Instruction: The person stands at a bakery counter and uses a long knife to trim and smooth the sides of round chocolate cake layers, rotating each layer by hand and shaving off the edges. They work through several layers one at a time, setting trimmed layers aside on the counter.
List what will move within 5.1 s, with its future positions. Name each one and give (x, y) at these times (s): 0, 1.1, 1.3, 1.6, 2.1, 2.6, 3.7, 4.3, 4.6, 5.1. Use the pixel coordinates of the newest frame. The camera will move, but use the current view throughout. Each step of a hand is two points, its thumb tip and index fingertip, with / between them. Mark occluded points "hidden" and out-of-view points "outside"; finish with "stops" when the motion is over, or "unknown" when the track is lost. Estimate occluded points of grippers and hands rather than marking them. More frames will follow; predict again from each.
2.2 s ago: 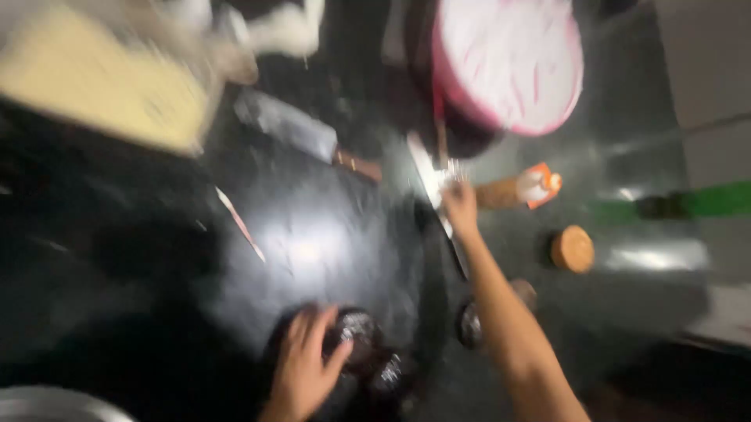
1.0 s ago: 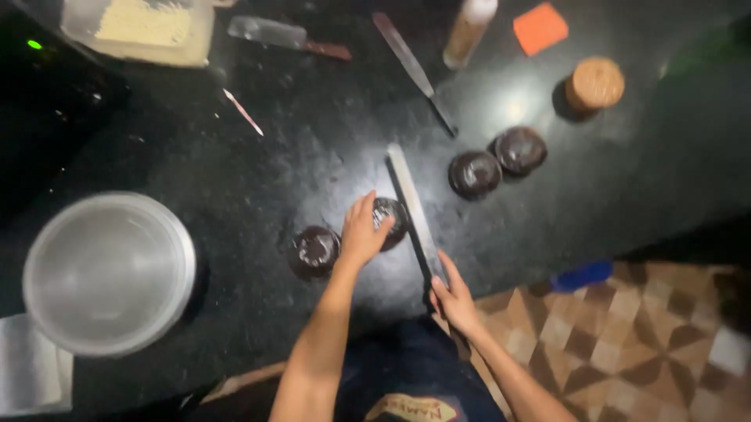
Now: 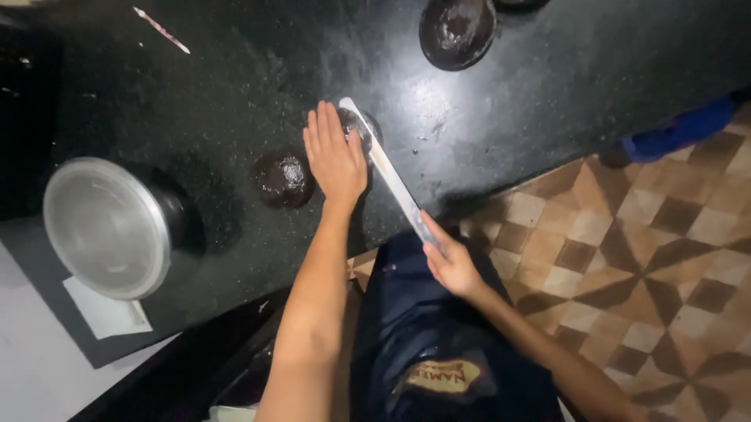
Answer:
long serrated knife with wooden handle: (393, 182) (353, 223) (343, 223) (351, 235) (409, 155) (427, 141) (403, 101) stops
round chocolate cake layer: (352, 136) (353, 138) (354, 141) (355, 147) (351, 142) (389, 155) (367, 171) (377, 160) (380, 151) (380, 151)
round chocolate cake layer: (283, 178) (283, 178) (283, 178) (283, 178) (283, 178) (283, 178) (283, 178) (283, 178) (253, 184) (291, 202)
thin glossy chocolate cake dome slice: hidden hidden hidden (333, 132) (246, 18) stops
brown baking paper scraps: hidden hidden hidden hidden hidden hidden hidden (378, 143) (351, 142) (318, 202)
left hand: (355, 137)/(329, 110) (358, 132)/(329, 108) (376, 158)/(342, 114) (347, 139)/(325, 98) (350, 131)/(325, 107) (389, 177)/(370, 154) (362, 196)/(363, 189) (347, 181)/(329, 157) (284, 189)/(244, 158) (267, 230)/(250, 178)
right hand: (423, 246)/(419, 215) (408, 266)/(393, 238) (398, 258)/(380, 229) (424, 277)/(406, 248) (444, 221)/(442, 188) (451, 216)/(455, 179) (388, 179)/(371, 162) (402, 139)/(390, 136) (357, 87)/(338, 117) (301, 202)/(303, 196)

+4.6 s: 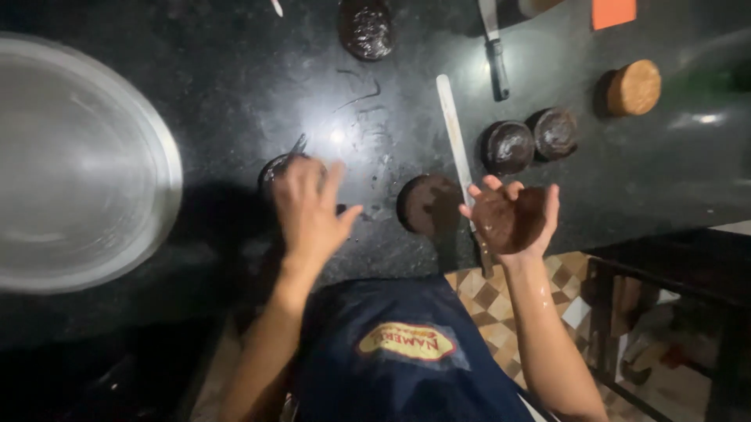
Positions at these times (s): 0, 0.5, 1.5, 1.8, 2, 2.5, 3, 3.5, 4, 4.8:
round chocolate cake layer: (289, 184) (351, 225) (353, 252) (352, 253) (341, 255) (330, 217) stops
round chocolate cake layer: (507, 148) (507, 148) (507, 148) (507, 148) (507, 148) (507, 148) (504, 159) (482, 141) (455, 184) (489, 248)
brown baking paper scraps: (512, 219) (405, 242) (413, 247) (392, 243) (380, 240) (479, 200) (514, 201) (488, 196) (497, 235) (542, 258)
left hand: (361, 213)/(340, 167) (373, 258)/(336, 189) (360, 299)/(344, 210) (343, 290)/(343, 210) (301, 278)/(335, 218) (360, 251)/(332, 186) (472, 196)/(462, 154) (499, 154)/(465, 116) (477, 201)/(457, 142) (498, 243)/(511, 219)
right hand: (544, 187)/(514, 198) (385, 234)/(384, 229) (395, 239)/(397, 238) (378, 250)/(389, 265) (393, 231)/(405, 242) (478, 184)/(484, 179) (523, 162)/(529, 160) (501, 159)/(502, 151) (488, 218)/(490, 207) (542, 244)/(542, 231)

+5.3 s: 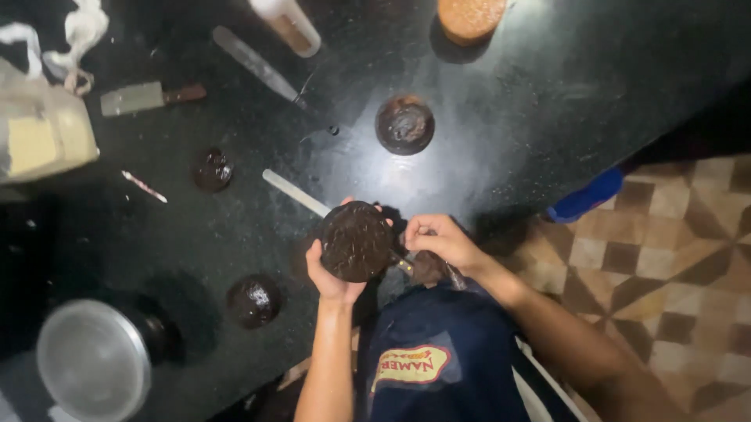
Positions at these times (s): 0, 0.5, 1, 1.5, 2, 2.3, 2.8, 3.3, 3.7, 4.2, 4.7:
round chocolate cake layer: (354, 241) (396, 229) (390, 229) (386, 206) (364, 192) (374, 186) (386, 190) (369, 186) (374, 191) (392, 197) (387, 201)
brown baking paper scraps: (429, 268) (438, 261) (429, 259) (422, 247) (429, 231) (430, 236) (426, 244) (425, 203) hidden hidden hidden
left hand: (315, 239)/(354, 199) (376, 227)/(392, 190) (380, 233)/(378, 191) (384, 211)/(378, 174) (333, 186)/(350, 159) (349, 185)/(360, 155) (394, 201)/(376, 161) (366, 181)/(338, 167) (386, 186)/(350, 168) (390, 195)/(381, 172) (391, 194)/(371, 177)
right hand: (407, 242)/(408, 246) (418, 237)/(419, 240) (411, 236)/(410, 241) (404, 221)/(401, 223) (410, 212)/(405, 219) (404, 213)/(402, 221) (404, 218)/(401, 225) (407, 208)/(406, 197) (406, 211)/(409, 207) (414, 208)/(418, 210) (416, 222)/(426, 217)

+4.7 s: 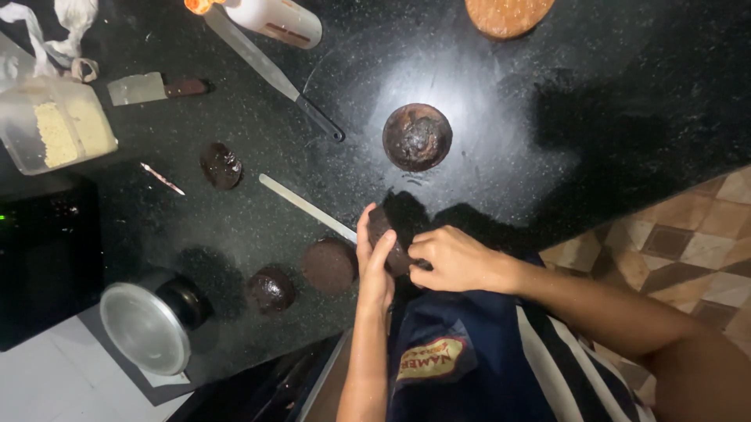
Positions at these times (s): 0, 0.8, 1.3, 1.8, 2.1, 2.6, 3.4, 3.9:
round chocolate cake layer: (388, 241) (405, 273) (380, 267) (391, 266) (392, 272) (390, 270) (379, 268) (369, 255)
brown baking paper scraps: hidden (427, 226) (455, 198) (436, 236) (432, 236) (422, 215) (415, 220) (417, 260)
left hand: (393, 233)/(375, 205) (374, 261)/(410, 236) (340, 268)/(377, 220) (361, 267)/(392, 223) (365, 269)/(399, 228) (353, 255)/(391, 226) (341, 258)/(383, 222) (329, 250)/(367, 216)
right hand: (414, 272)/(427, 265) (449, 206)/(456, 209) (475, 217)/(459, 206) (427, 242)/(404, 216) (416, 247)/(413, 231) (412, 243)/(415, 234) (411, 250)/(408, 243) (427, 270)/(426, 263)

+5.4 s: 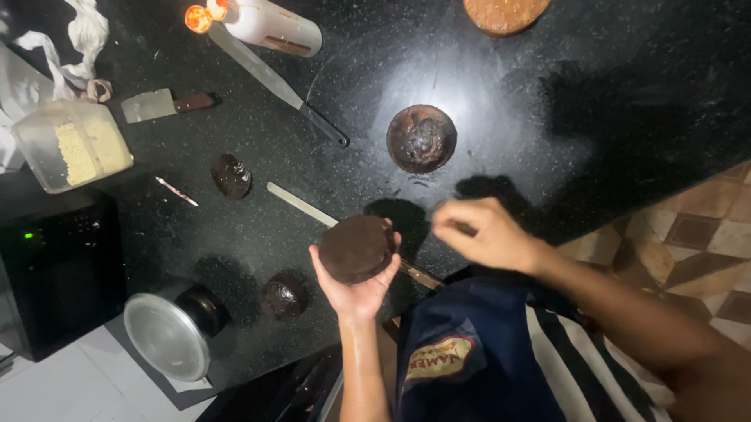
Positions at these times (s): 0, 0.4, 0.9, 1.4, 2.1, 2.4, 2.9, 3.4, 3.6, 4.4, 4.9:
round chocolate cake layer: (357, 247) (364, 246) (368, 246) (360, 247) (366, 251) (372, 255) (370, 263) (374, 273) (375, 278) (387, 274) (392, 275)
brown baking paper scraps: (462, 229) (407, 234) hidden hidden hidden hidden (415, 249) (423, 241) (465, 211) (444, 251) (445, 266)
left hand: (311, 246)/(362, 217) (320, 245)/(365, 219) (328, 245)/(373, 220) (321, 248)/(364, 221) (330, 251)/(368, 225) (335, 254)/(372, 228) (332, 254)/(368, 222) (326, 260)/(375, 227) (323, 265)/(373, 232) (343, 266)/(387, 225) (349, 262)/(395, 225)
right hand: (440, 229)/(444, 227) (405, 262)/(396, 248) (407, 264)/(404, 246) (403, 256)/(398, 238) (399, 262)/(395, 249) (399, 252)/(400, 245) (416, 234)/(416, 229) (430, 217)/(430, 217) (448, 194)/(448, 200) (422, 260)/(425, 255) (433, 238)/(440, 247)

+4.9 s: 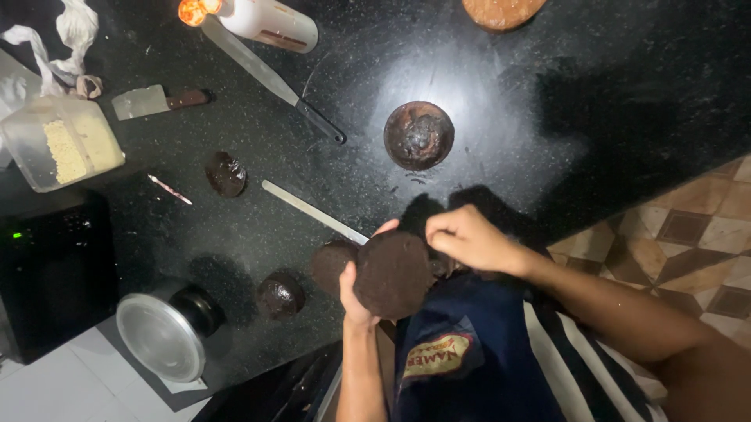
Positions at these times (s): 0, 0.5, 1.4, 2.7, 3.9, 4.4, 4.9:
round chocolate cake layer: (392, 274) (286, 278) (267, 264) stops
round chocolate cake layer: (419, 135) (419, 135) (419, 137) (413, 313) (425, 297) (388, 294) (399, 290)
brown baking paper scraps: (444, 265) (676, 228) hidden hidden hidden hidden hidden
brown baking paper strip: hidden hidden hidden (443, 238) (470, 289) (527, 278) (475, 286)
left hand: (347, 261)/(393, 224) (245, 283)/(274, 247) (442, 171)/(410, 98) (396, 348)/(407, 245) (387, 285)/(424, 252) (334, 289)/(390, 239) (359, 300)/(384, 236)
right hand: (431, 237)/(438, 246) (708, 201)/(716, 207) (566, 208)/(579, 188) (508, 211)/(502, 208) (445, 293)/(441, 284) (520, 238)/(517, 226) (458, 270)/(449, 268)

